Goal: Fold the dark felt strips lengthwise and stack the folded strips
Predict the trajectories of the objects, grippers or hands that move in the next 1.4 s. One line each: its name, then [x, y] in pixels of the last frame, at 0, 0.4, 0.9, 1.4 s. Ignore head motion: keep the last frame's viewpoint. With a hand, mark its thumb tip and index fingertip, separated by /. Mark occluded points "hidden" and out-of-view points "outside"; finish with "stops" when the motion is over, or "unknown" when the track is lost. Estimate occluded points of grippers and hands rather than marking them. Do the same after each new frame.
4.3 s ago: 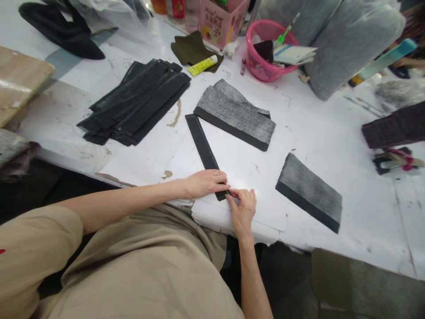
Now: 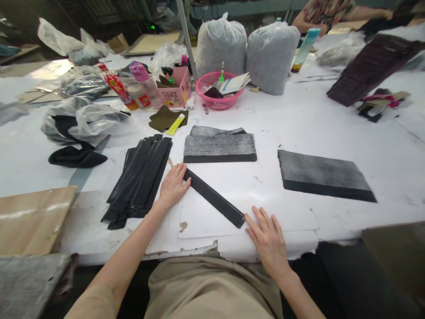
left hand: [190, 179]/[187, 165] [190, 180]/[193, 170] [193, 181]/[194, 171] [190, 184]/[194, 178]
right hand: [251, 228]/[246, 215] [206, 206]/[211, 188] unknown

